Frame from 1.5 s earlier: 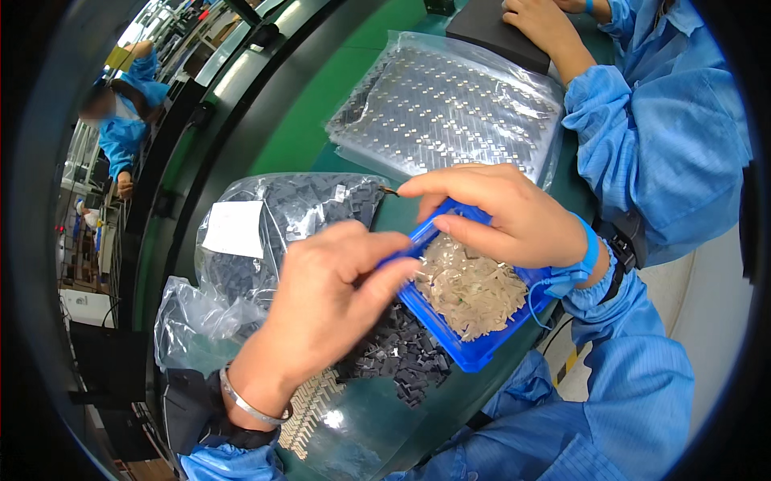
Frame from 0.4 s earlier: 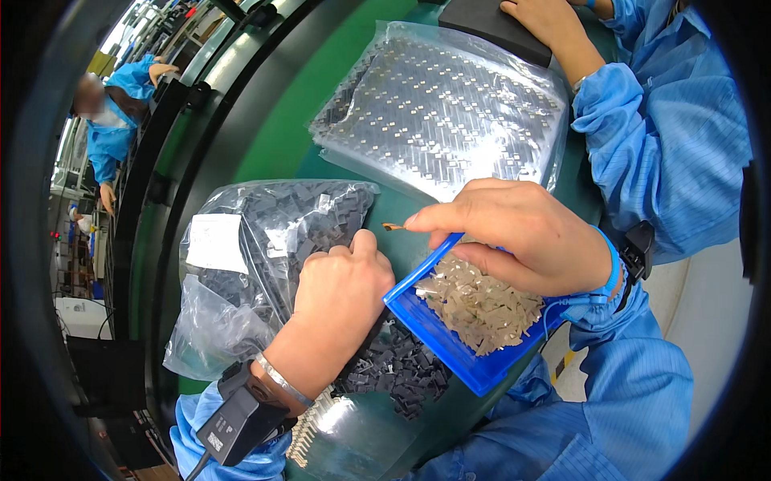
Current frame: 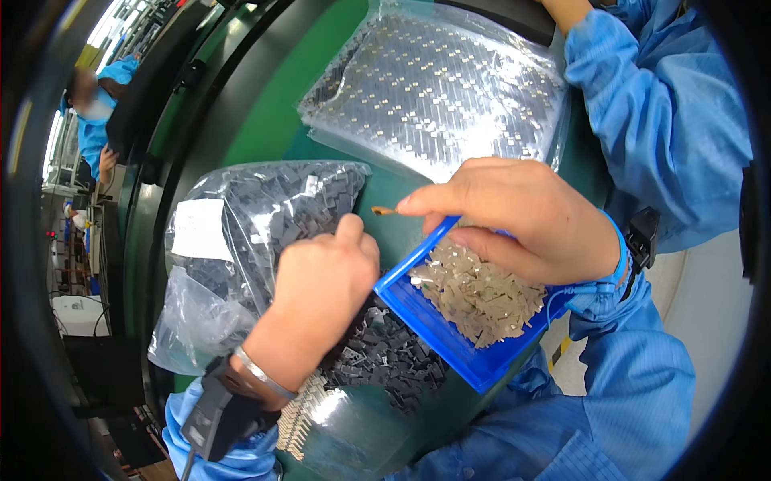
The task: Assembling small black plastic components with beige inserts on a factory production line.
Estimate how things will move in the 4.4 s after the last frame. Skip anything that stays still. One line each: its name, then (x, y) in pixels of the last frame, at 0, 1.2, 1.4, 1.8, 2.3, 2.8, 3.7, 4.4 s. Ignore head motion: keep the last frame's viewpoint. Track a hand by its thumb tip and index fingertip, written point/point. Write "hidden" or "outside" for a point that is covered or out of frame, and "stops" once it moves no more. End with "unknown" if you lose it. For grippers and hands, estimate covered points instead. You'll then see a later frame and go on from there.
blue plastic bin of beige scraps: (473, 298) (471, 300) (471, 300) (466, 294) (456, 272) stops
thin black adhesive flex strip: (383, 210) (388, 216) (383, 219) (367, 205) (437, 84) hidden hidden hidden
left hand: (352, 258)/(349, 259) (342, 274)/(341, 274) (344, 277)/(342, 278) (335, 252)/(332, 255) (436, 260)/(418, 263) outside/(397, 470) outside/(363, 449) outside/(356, 474)
right hand: (460, 234)/(416, 208) (465, 240)/(421, 208) (461, 240)/(418, 212) (446, 225)/(403, 200) (467, 149)/(446, 94) (494, 466)/(502, 459) outside outside

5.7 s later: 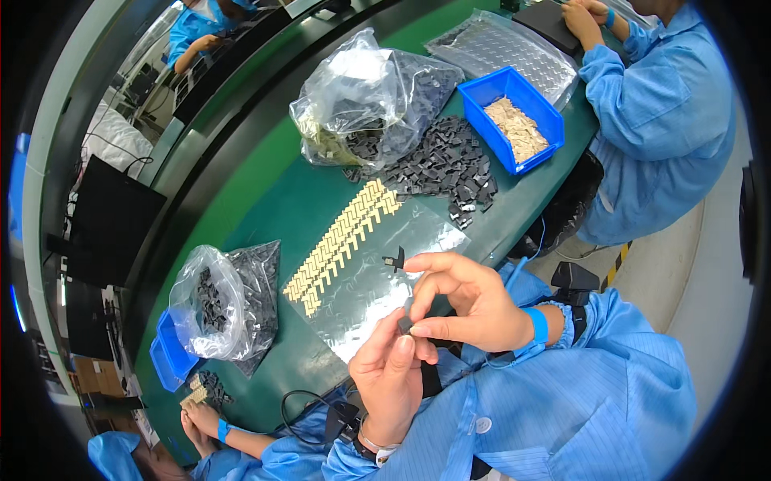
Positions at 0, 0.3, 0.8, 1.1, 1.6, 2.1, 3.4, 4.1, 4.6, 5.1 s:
thin black adhesive flex strip: (395, 260) (378, 282) (400, 248) (402, 286) (409, 296) (407, 293) (405, 296) stops
small black plastic housing: (405, 325) (386, 330) (391, 298) (392, 301) (403, 300) (404, 298) (402, 301) stops
left hand: (398, 342)/(400, 308) (384, 342)/(384, 314) (377, 308)/(382, 284) (383, 311)/(381, 286) (408, 316)/(399, 287) (411, 311)/(398, 286) (407, 315)/(397, 288) (406, 314)/(399, 287) (396, 312)/(397, 290) (397, 313)/(397, 291)
right hand: (420, 336)/(403, 268) (396, 340)/(379, 286) (414, 288)/(404, 252) (417, 288)/(413, 285) (417, 293)/(422, 294) (414, 294)/(422, 292) (412, 300)/(425, 292) (411, 305)/(421, 299) stops

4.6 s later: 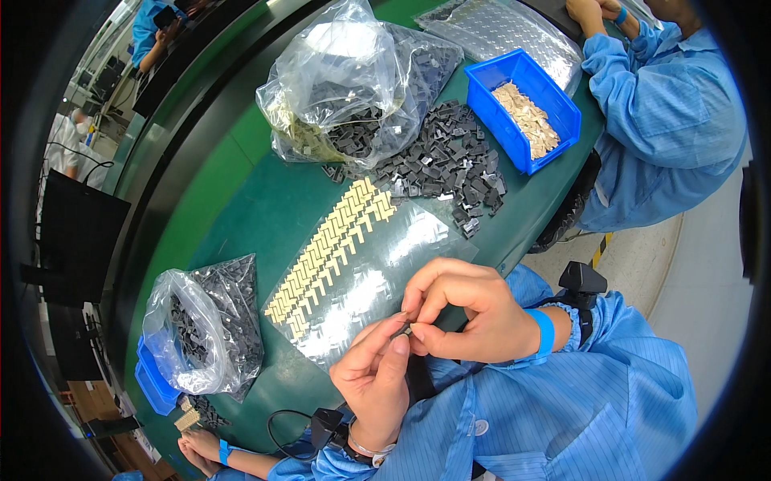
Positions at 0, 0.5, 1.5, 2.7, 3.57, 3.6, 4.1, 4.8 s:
thin black adhesive flex strip: (407, 327) (406, 328) (405, 331) (427, 348) (417, 330) (416, 329) hidden hidden
small black plastic housing: (402, 331) (402, 332) (399, 338) (427, 350) (416, 331) (415, 331) hidden hidden
left hand: (400, 340)/(398, 314) (400, 340)/(398, 316) (400, 349)/(391, 327) (418, 360)/(414, 321) (384, 338)/(409, 324) (382, 334)/(407, 320) (404, 344)/(423, 334) (176, 362)/(157, 344)
right hand: (417, 331)/(431, 324) (413, 335)/(428, 329) (415, 342)/(424, 326) (432, 345)/(441, 344) (419, 322)/(414, 320) (418, 322)/(414, 319) (423, 351)/(440, 345) (454, 218)/(455, 213)

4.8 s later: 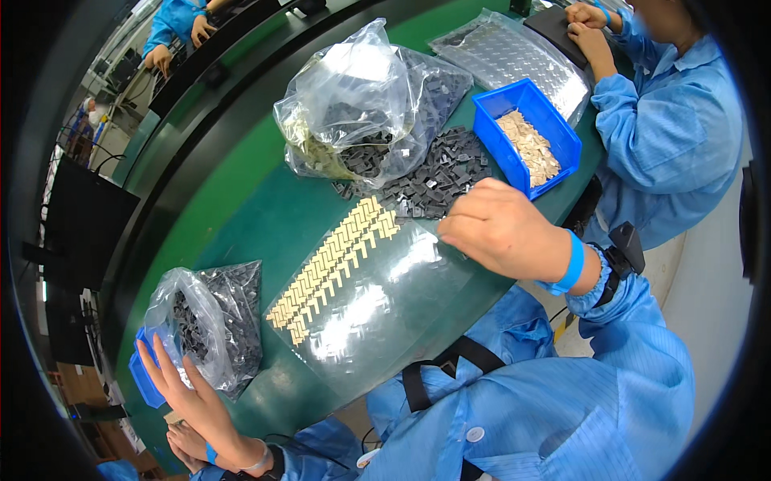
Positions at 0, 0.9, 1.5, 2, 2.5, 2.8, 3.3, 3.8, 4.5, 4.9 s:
thin black adhesive flex strip: hidden hidden hidden (377, 352) (405, 367) (402, 362) (398, 358) (393, 354) (391, 350) (396, 347)
beige backing paper piece: hidden hidden hidden (377, 352) (405, 367) stops
left hand: (175, 359)/(158, 340) (338, 315)/(300, 267) (340, 317)/(312, 277) (375, 372)/(392, 347) (411, 373)/(425, 365) (408, 368)/(414, 356) (411, 367)/(409, 360) (394, 359)/(396, 349) (389, 358)/(381, 345) (394, 358)/(396, 347)
right hand: (455, 239)/(456, 234) (343, 300)/(337, 285) (342, 285)/(335, 276) (410, 364)/(393, 359) (419, 370)/(407, 358) (416, 367)/(410, 358) (419, 363)/(426, 355) (419, 354)/(412, 350) (414, 353)/(404, 354) (409, 355)/(397, 351)

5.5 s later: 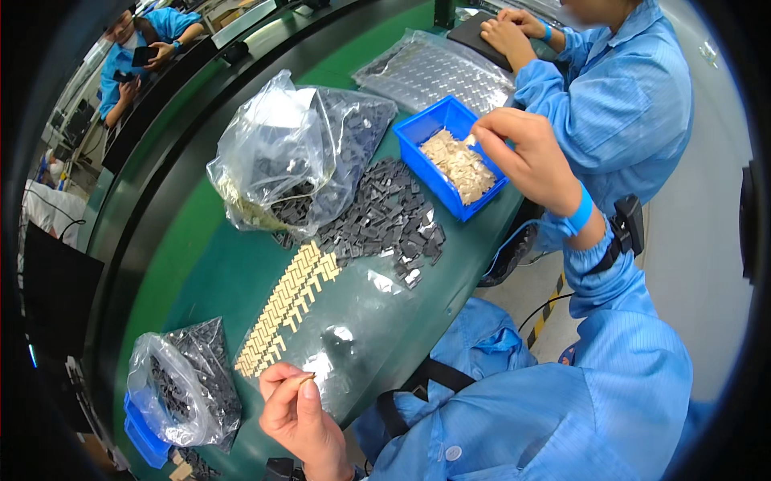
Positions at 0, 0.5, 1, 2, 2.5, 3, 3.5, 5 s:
thin black adhesive flex strip: (308, 376) (359, 373) (414, 365) (378, 266) (370, 304) (361, 347) (361, 354) (362, 359)
left hand: (314, 384)/(312, 376) (365, 372)/(370, 370) (394, 373)/(412, 368) (334, 292)/(325, 265) (353, 368)/(353, 329) (358, 381)/(349, 351) (365, 376)/(349, 351) (361, 379)/(357, 360)
right hand: (482, 137)/(483, 136) (466, 169)/(469, 164) (416, 355)/(415, 355) (389, 295)/(386, 267) (376, 363)/(362, 334) (380, 368)/(367, 343) (370, 361)/(370, 355) (372, 368)/(378, 360)

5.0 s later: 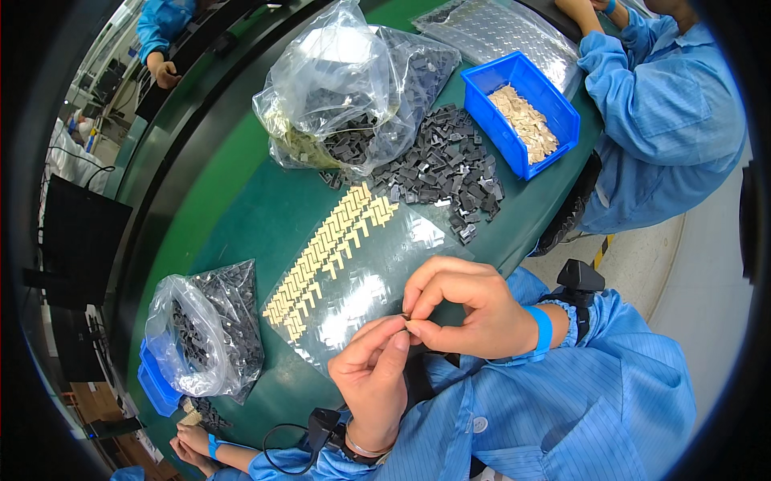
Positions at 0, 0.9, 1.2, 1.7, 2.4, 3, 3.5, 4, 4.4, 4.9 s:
thin black adhesive flex strip: (406, 317) (411, 325) (410, 337) (407, 337) (200, 385) hidden hidden hidden hidden hidden
small black plastic housing: (405, 326) (400, 337) (407, 339) (403, 338) (200, 385) hidden hidden hidden hidden hidden
beige-backed adhesive flex strip: hidden hidden hidden hidden hidden hidden hidden hidden (369, 343) (401, 350)
left hand: (401, 340)/(400, 318) (399, 347)/(377, 323) (407, 351)/(385, 318) (407, 347)/(384, 308) (207, 394)/(191, 378) (322, 319)/(276, 276) (317, 312)/(273, 271) (318, 316)/(291, 280) (370, 367)/(377, 336) (408, 358)/(411, 341)
right hand: (415, 329)/(424, 320) (415, 340)/(413, 325) (420, 338)/(418, 335) (414, 336)/(417, 341) (407, 319)/(412, 298) (332, 309)/(326, 295) (320, 303)/(307, 292) (307, 284)/(304, 274) (403, 358)/(394, 356) (409, 354)/(402, 344)

